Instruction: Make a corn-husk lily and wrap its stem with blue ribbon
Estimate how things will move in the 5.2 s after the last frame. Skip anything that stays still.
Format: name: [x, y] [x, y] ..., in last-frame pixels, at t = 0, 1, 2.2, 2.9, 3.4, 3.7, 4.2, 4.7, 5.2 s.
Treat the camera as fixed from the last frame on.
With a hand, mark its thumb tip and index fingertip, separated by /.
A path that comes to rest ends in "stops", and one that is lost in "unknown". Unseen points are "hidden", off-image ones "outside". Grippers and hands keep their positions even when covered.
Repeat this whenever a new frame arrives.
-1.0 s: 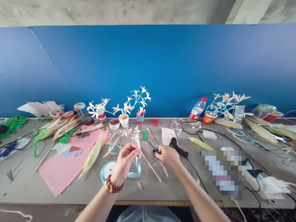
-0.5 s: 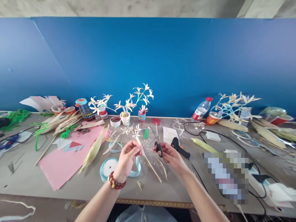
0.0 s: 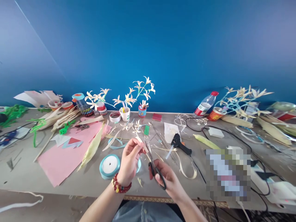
black-handled scissors: [154, 165] [156, 169] [164, 158] [162, 156] [156, 172] stops
pale corn-husk strip: [141, 142] [143, 144] [146, 156] [147, 155] [151, 154] stops
left hand: [141, 143]/[140, 147] [144, 145]/[143, 150] [145, 157]/[143, 161] [149, 164]/[150, 168] [150, 156]/[149, 161] stops
right hand: [156, 175]/[152, 172] [153, 173]/[157, 175] [151, 162]/[158, 159] [153, 163]/[159, 158] [153, 180]/[152, 177] [151, 179]/[152, 177] [147, 177]/[153, 177] stops

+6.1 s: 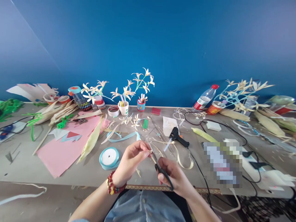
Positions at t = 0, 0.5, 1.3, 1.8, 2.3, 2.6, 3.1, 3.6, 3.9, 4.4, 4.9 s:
black-handled scissors: [158, 166] [170, 152] [169, 154] [155, 171] [156, 174] [157, 175] stops
pale corn-husk strip: [151, 154] [156, 162] [151, 152] [144, 148] [146, 151] [146, 150] [145, 149] [146, 148] stops
left hand: [150, 151]/[147, 153] [155, 157]/[156, 159] [150, 159]/[150, 161] [146, 154]/[146, 158] [149, 156]/[147, 159] stops
right hand: [158, 175]/[162, 174] [157, 160]/[162, 153] [155, 158]/[161, 154] [154, 179]/[156, 178] [154, 183]/[157, 182] [156, 184]/[158, 182] [157, 186]/[159, 184] stops

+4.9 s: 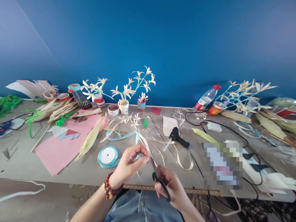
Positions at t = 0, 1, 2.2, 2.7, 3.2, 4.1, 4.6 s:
black-handled scissors: [157, 175] [157, 175] [157, 174] [157, 174] [157, 173] [158, 172] [160, 170]
pale corn-husk strip: [146, 145] [146, 146] [152, 151] [153, 152] [152, 150] [151, 158] [147, 155]
left hand: [149, 156]/[147, 159] [150, 159]/[148, 162] [150, 156]/[149, 161] [151, 157]/[150, 163] [151, 156]/[150, 162] [150, 156]/[148, 160] [144, 150]/[145, 154]
right hand: [156, 185]/[159, 184] [156, 183]/[159, 183] [157, 182]/[158, 182] [157, 182]/[158, 183] [157, 182]/[160, 183] [158, 180]/[158, 180] [160, 178]/[158, 180]

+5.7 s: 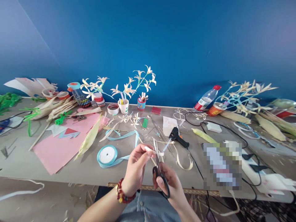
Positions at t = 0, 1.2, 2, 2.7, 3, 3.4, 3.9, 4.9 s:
left hand: [151, 151]/[149, 153] [149, 152]/[148, 154] [151, 156]/[150, 160] [151, 154]/[150, 157] stops
right hand: [157, 178]/[157, 179] [156, 183]/[160, 183] [159, 186]/[161, 184] [156, 184]/[162, 182] [156, 182]/[163, 181] [159, 181]/[162, 180] [156, 179]/[161, 178] [158, 171]/[164, 175]

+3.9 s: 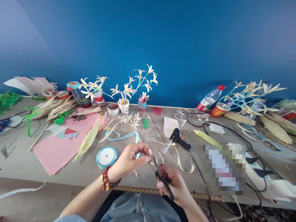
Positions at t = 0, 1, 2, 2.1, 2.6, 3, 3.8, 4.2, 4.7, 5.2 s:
black-handled scissors: [160, 173] [162, 172] [168, 152] [168, 150] [152, 152] stops
pale corn-husk strip: [151, 154] [152, 159] [151, 154] [153, 154] [139, 140] [147, 140] [151, 146] [157, 146] stops
left hand: [152, 157]/[150, 159] [153, 156]/[150, 160] [148, 155]/[152, 150] [147, 154]/[152, 153] [137, 141]/[138, 144] [145, 141]/[145, 145] [148, 147]/[151, 150] [140, 143]/[143, 146] [150, 147]/[152, 152] [151, 146]/[153, 147]
right hand: [157, 184]/[162, 182] [158, 176]/[164, 179] [155, 154]/[158, 152] [155, 153]/[158, 152] [151, 156]/[158, 157] [155, 160]/[156, 156] [156, 147]/[155, 151] [160, 148]/[160, 151] [158, 149]/[157, 153] [160, 147]/[159, 149]

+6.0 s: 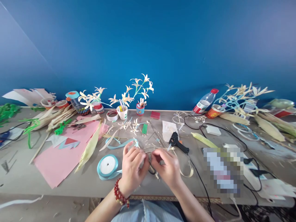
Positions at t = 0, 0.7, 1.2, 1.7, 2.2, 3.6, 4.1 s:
pale corn-husk strip: [149, 154] [147, 154] [148, 154] [157, 147] [148, 158] [149, 161] [148, 161]
right hand: [154, 156]/[153, 159] [153, 157]/[151, 157] [152, 158]/[150, 160] [161, 151]/[160, 153] [152, 159]/[151, 159] [152, 158]/[152, 157] [151, 159]/[151, 157]

